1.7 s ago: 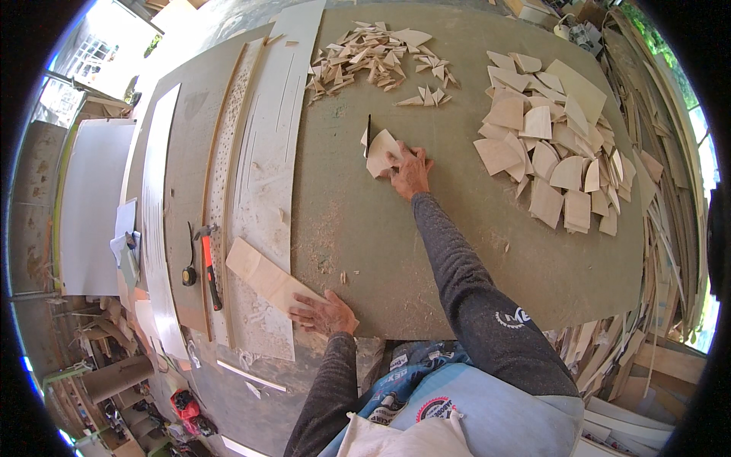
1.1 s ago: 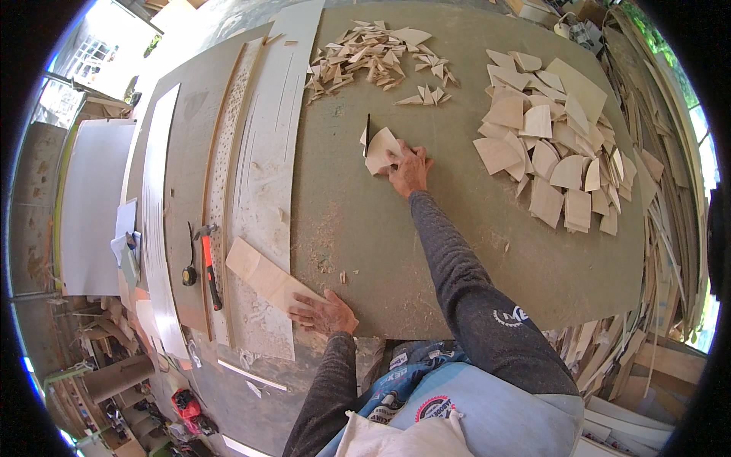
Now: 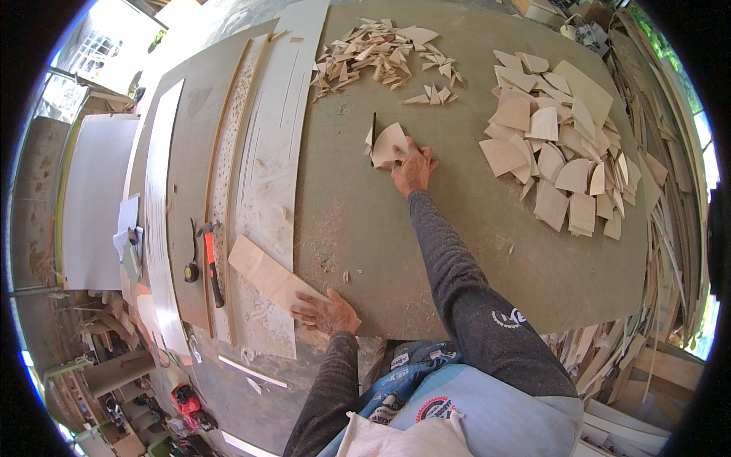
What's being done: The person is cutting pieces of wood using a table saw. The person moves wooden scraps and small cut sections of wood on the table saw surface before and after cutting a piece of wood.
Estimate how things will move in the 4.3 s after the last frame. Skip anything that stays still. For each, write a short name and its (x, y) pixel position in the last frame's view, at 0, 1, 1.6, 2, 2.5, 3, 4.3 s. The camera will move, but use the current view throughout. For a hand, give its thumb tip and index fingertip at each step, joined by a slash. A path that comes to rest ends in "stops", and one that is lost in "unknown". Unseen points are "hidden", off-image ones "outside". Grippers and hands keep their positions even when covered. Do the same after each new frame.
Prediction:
plywood piece with a rounded edge: (388, 145) (391, 145) (391, 145) (391, 144) (392, 144) (396, 137) (491, 228)
long rectangular plywood strip: (282, 284) (282, 284) (282, 284) (282, 284) (282, 284) (283, 285) (333, 237)
right hand: (389, 168)/(395, 151) (387, 168)/(396, 153) (386, 166)/(396, 150) (387, 164)/(395, 150) (388, 162)/(397, 148) (391, 153)/(401, 145) (486, 250)/(494, 237)

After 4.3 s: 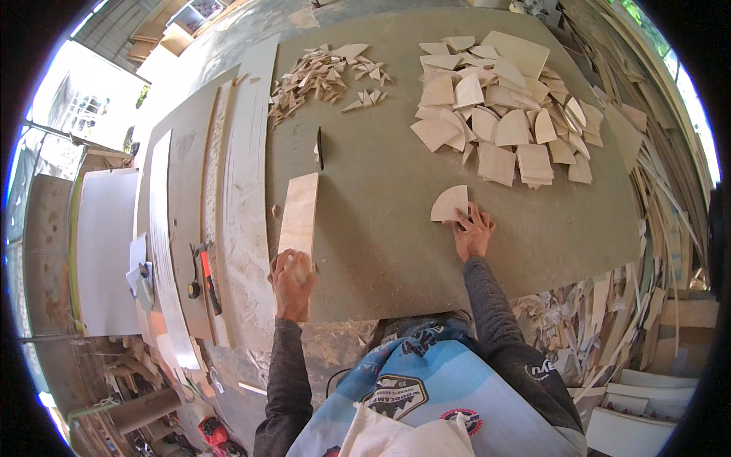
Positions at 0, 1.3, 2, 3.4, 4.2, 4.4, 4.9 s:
plywood piece with a rounded edge: (451, 205) (442, 201) (443, 201) (488, 96) stops
long rectangular plywood strip: (297, 234) (284, 135) (276, 170) (310, 289) stops
square plywood piece: (535, 162) (535, 162) (535, 162) (535, 162) (530, 157) (536, 160) (563, 164)
left hand: (311, 277)/(302, 256) (282, 145)/(279, 139) (278, 209)/(270, 190) (361, 295)/(305, 299) (367, 299)/(302, 302) stops
right hand: (449, 226)/(454, 212) (439, 223)/(446, 210) (441, 222)/(446, 209) (521, 200)/(512, 200) (512, 175)/(540, 151) (519, 179)/(548, 157) (544, 171)/(555, 165)

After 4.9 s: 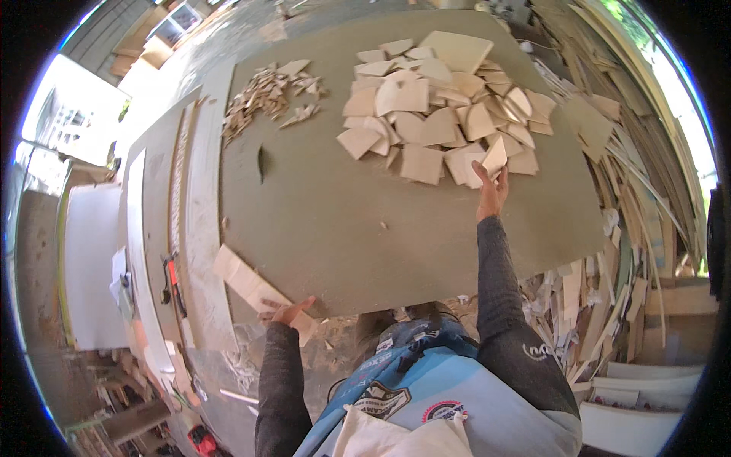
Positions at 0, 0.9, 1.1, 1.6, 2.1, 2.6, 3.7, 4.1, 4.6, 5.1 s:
square plywood piece: (495, 157) (305, 208) (305, 208) (286, 199) (281, 190) stops
left hand: (310, 301)/(258, 304) (319, 305)/(267, 310) stops
right hand: (475, 167)/(492, 159) (318, 250)/(327, 240) (320, 229)/(324, 203) (299, 214)/(295, 189) (292, 205)/(286, 181) stops

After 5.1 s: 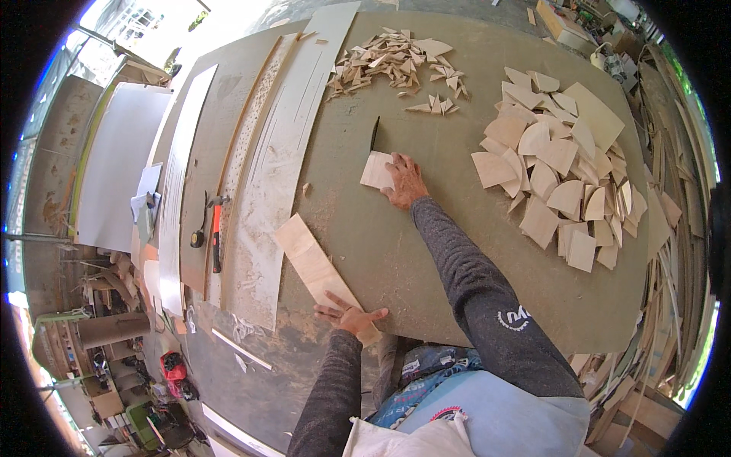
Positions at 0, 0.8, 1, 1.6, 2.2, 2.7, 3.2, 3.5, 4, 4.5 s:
left hand: (387, 312)/(323, 297) (388, 312)/(323, 297) (387, 312)/(323, 297) (388, 312)/(323, 297) (388, 311)/(324, 297) (387, 312)/(324, 298) (388, 311)/(324, 296) (388, 312)/(324, 295) (381, 302)/(316, 281) (381, 300)/(315, 280)

